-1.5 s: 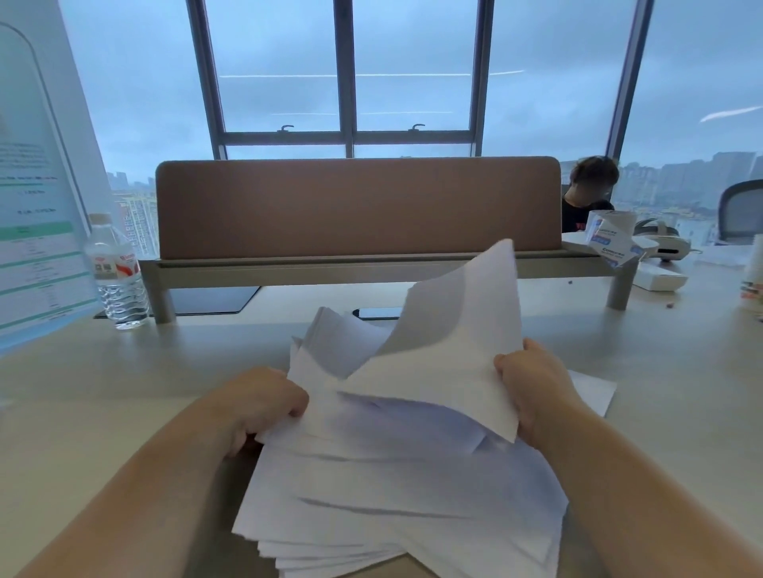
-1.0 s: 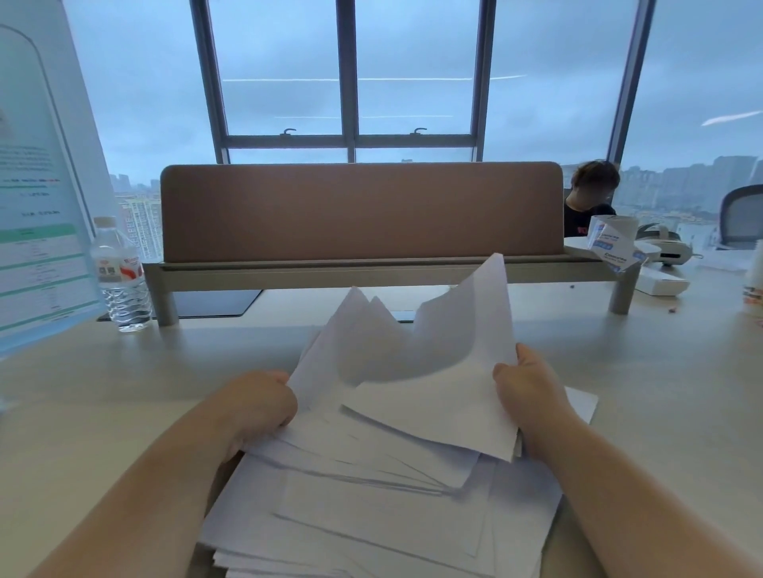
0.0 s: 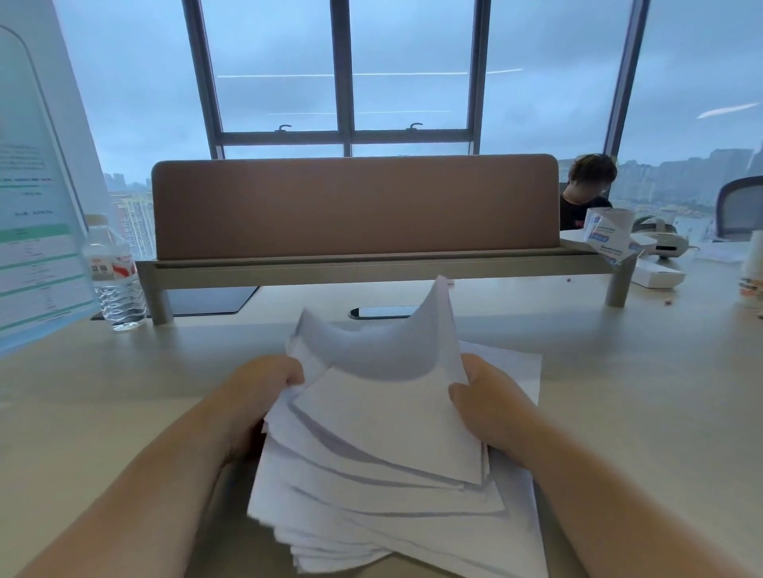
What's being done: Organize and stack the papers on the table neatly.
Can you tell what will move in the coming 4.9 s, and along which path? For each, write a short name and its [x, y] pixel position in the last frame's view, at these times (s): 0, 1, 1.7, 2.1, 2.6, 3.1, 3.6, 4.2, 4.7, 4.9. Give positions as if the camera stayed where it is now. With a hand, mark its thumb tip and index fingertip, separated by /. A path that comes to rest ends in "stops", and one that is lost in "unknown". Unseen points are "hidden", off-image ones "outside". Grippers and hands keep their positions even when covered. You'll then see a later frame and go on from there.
stack of white papers: [393, 429] [362, 379] [381, 398] [382, 405] [356, 380] [349, 349] [362, 365] [391, 395] stops
left hand: [311, 390]/[307, 397] [287, 367]/[282, 357] [343, 403]/[344, 374] [344, 375]/[344, 370] [282, 340]/[278, 345] [283, 355]/[297, 347] [336, 375]/[345, 368] [261, 360]/[237, 372] [318, 373]/[307, 378] [289, 372]/[263, 369]
right hand: [459, 387]/[445, 377] [490, 356]/[506, 358] [432, 361]/[440, 338] [422, 369]/[435, 344] [448, 369]/[440, 371] [484, 319]/[432, 316] [465, 368]/[453, 366] [510, 399]/[503, 384] [472, 394]/[482, 376] [484, 397]/[479, 388]

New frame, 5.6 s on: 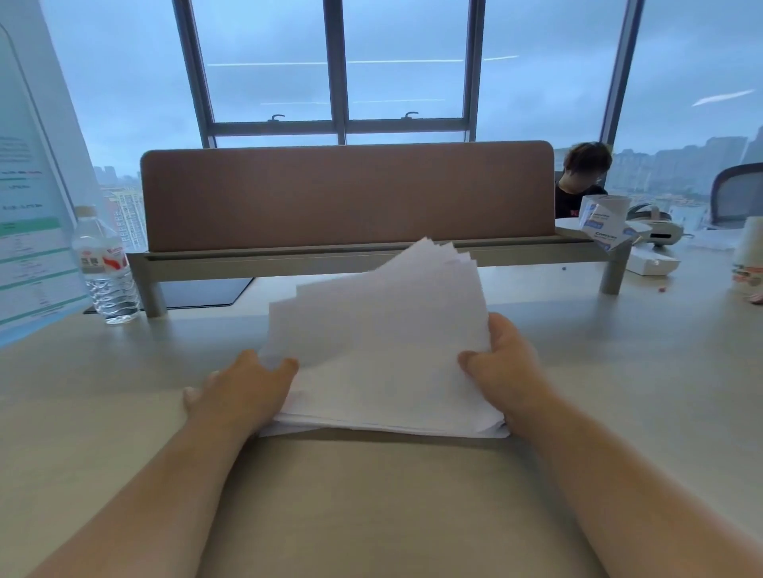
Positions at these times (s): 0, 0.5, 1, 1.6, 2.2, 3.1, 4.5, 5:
stack of white papers: [381, 352] [375, 330] [369, 382] [376, 337] [372, 327] [364, 342] [382, 392] [379, 372]
left hand: [289, 360]/[259, 364] [226, 345]/[242, 348] [249, 355]/[263, 363] [269, 325]/[271, 334] [267, 319]/[263, 310] [319, 358]/[316, 340] [332, 356]/[336, 375] [306, 338]/[325, 366]
right hand: [464, 356]/[461, 327] [465, 335]/[466, 303] [452, 355]/[448, 345] [470, 322]/[462, 301] [471, 312]/[469, 285] [412, 348]/[403, 348] [437, 370]/[432, 382] [453, 375]/[434, 363]

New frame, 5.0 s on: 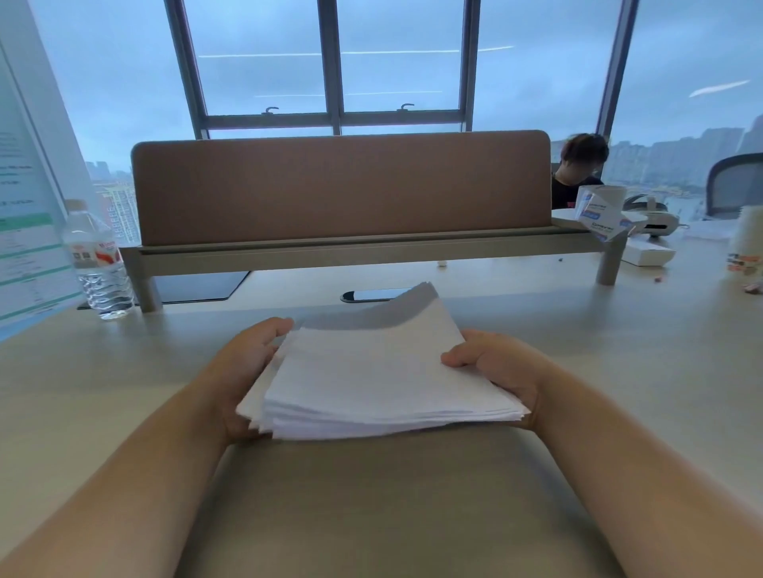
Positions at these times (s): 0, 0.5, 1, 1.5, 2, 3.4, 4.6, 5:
stack of white papers: [376, 364] [367, 367] [379, 382] [351, 325] [383, 295] [377, 314] [377, 306] [372, 318]
left hand: [301, 330]/[321, 358] [287, 303]/[305, 327] [318, 344]/[322, 367] [315, 350]/[319, 340] [244, 304]/[268, 301] [268, 295]/[276, 286] [269, 305]/[283, 303] [264, 290]/[269, 290]
right hand: [450, 366]/[431, 354] [437, 340]/[423, 358] [436, 350]/[424, 369] [425, 316]/[396, 325] [461, 326]/[461, 296] [477, 298]/[477, 295] [474, 306]/[478, 317] [472, 294]/[476, 283]

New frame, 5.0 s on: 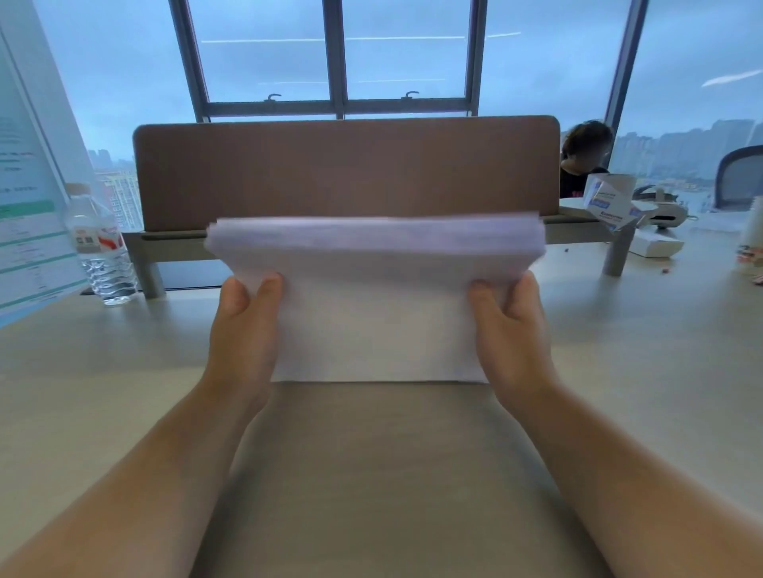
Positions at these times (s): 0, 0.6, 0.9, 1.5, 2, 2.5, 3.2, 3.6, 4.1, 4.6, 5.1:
stack of white papers: [378, 304] [374, 305] [382, 303] [368, 298] [400, 334] [381, 356] [384, 255] [380, 255] [379, 282] [379, 306] [370, 284]
left hand: [268, 274]/[274, 274] [264, 268]/[256, 261] [267, 269]/[263, 255] [257, 281]/[264, 278] [318, 320]/[343, 322] [325, 335]/[327, 339] [313, 277]/[320, 268] [297, 264]/[303, 263] unknown
right hand: [479, 280]/[484, 269] [480, 273]/[486, 269] [494, 269]/[502, 260] [480, 287]/[477, 287] [439, 356]/[434, 338] [443, 346]/[433, 342] [468, 279]/[460, 264] [469, 284]/[458, 273] unknown

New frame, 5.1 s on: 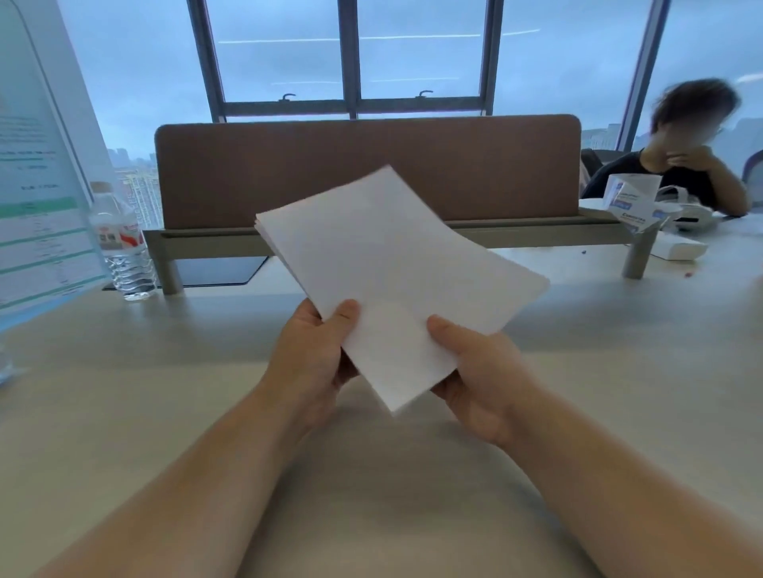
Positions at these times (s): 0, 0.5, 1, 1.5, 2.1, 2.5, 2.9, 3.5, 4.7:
stack of white papers: [387, 284] [399, 325] [379, 342] [397, 308] [396, 295] [400, 298] [399, 297] [394, 298] [405, 337]
left hand: [353, 305]/[358, 291] [229, 285]/[281, 293] [290, 319]/[297, 313] [299, 276]/[297, 266] [274, 253]/[286, 258] [285, 260]/[289, 259] [294, 274]/[290, 267] [278, 279]/[288, 272] [338, 334]/[350, 324]
right hand: [423, 326]/[423, 312] [471, 352]/[458, 342] [490, 333]/[477, 334] [500, 285]/[498, 279] [510, 267]/[508, 270] [510, 278]/[510, 289] [506, 283]/[506, 297] [496, 285]/[493, 288] [467, 334]/[460, 318]

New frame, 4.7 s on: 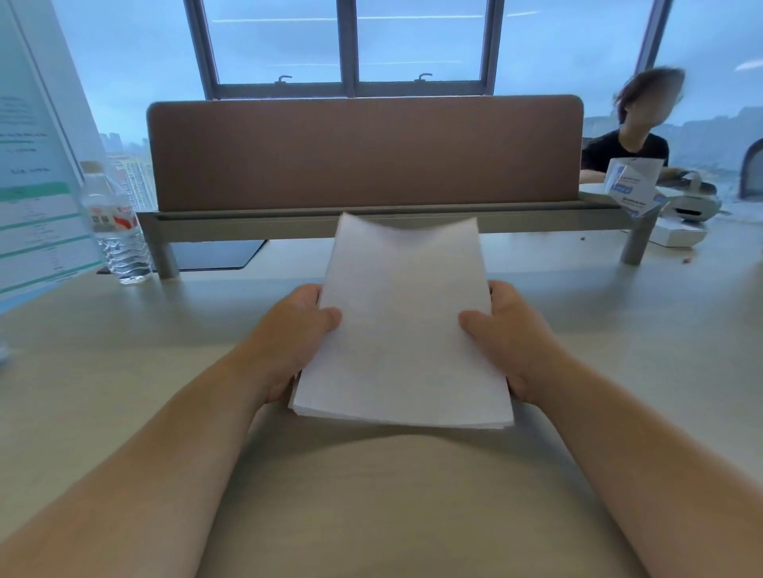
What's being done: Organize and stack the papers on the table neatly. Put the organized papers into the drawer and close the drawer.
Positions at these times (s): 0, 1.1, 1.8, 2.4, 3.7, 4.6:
stack of white papers: [403, 319] [412, 241] [413, 233] [413, 290] hidden outside
left hand: [335, 316]/[348, 306] [325, 255]/[345, 252] [328, 272]/[346, 266] [339, 310]/[339, 340] outside outside
right hand: [465, 317]/[459, 300] [492, 258]/[478, 261] [495, 272]/[486, 277] [502, 311]/[486, 310] unknown

